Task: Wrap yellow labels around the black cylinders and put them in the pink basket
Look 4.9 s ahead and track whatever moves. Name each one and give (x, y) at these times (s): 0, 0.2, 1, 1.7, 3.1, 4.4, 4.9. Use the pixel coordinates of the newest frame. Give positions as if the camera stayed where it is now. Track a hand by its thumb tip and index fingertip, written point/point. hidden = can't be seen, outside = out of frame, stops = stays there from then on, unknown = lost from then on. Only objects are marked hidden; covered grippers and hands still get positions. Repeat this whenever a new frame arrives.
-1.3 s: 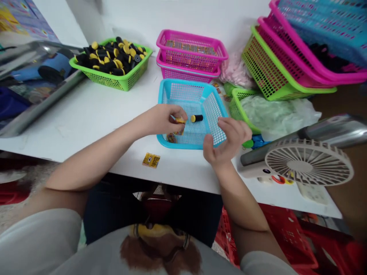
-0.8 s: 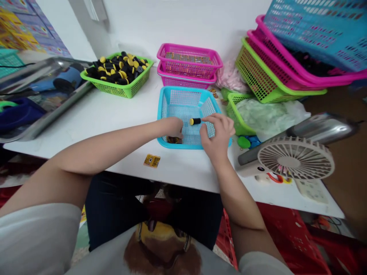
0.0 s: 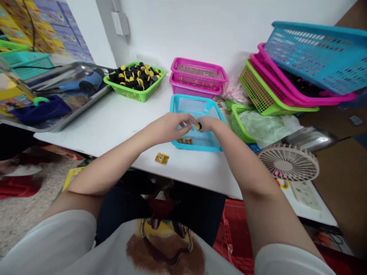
black cylinder with yellow cap: (199, 126) (200, 127) (221, 130) (207, 132) (209, 133) (208, 136) (206, 141)
yellow printed label: (162, 158) (162, 158) (158, 164) (158, 158) (196, 137) (196, 138) (199, 142)
left hand: (189, 128)/(194, 126) (165, 139)/(171, 138) (150, 173)/(158, 170) (163, 156)/(167, 158) (196, 135)/(195, 125) (199, 141)/(202, 127) (198, 147)/(208, 134)
right hand: (194, 131)/(195, 127) (194, 130)/(195, 126) (225, 133)/(228, 126) (200, 144)/(208, 124) (211, 137)/(219, 138) (205, 143)/(216, 139) (200, 146)/(207, 135)

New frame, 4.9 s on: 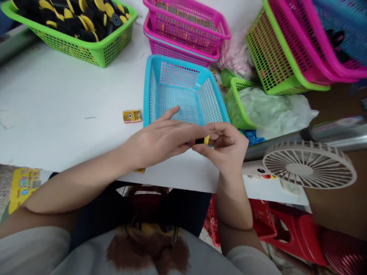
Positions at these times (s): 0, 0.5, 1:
black cylinder with yellow cap: (201, 140) (190, 130) (184, 155)
yellow printed label: (190, 142) (181, 133) (177, 158)
left hand: (188, 150)/(207, 132) (200, 146)/(179, 96) (205, 174)/(199, 139)
right hand: (191, 149)/(202, 130) (182, 148)/(201, 124) (185, 178)/(198, 158)

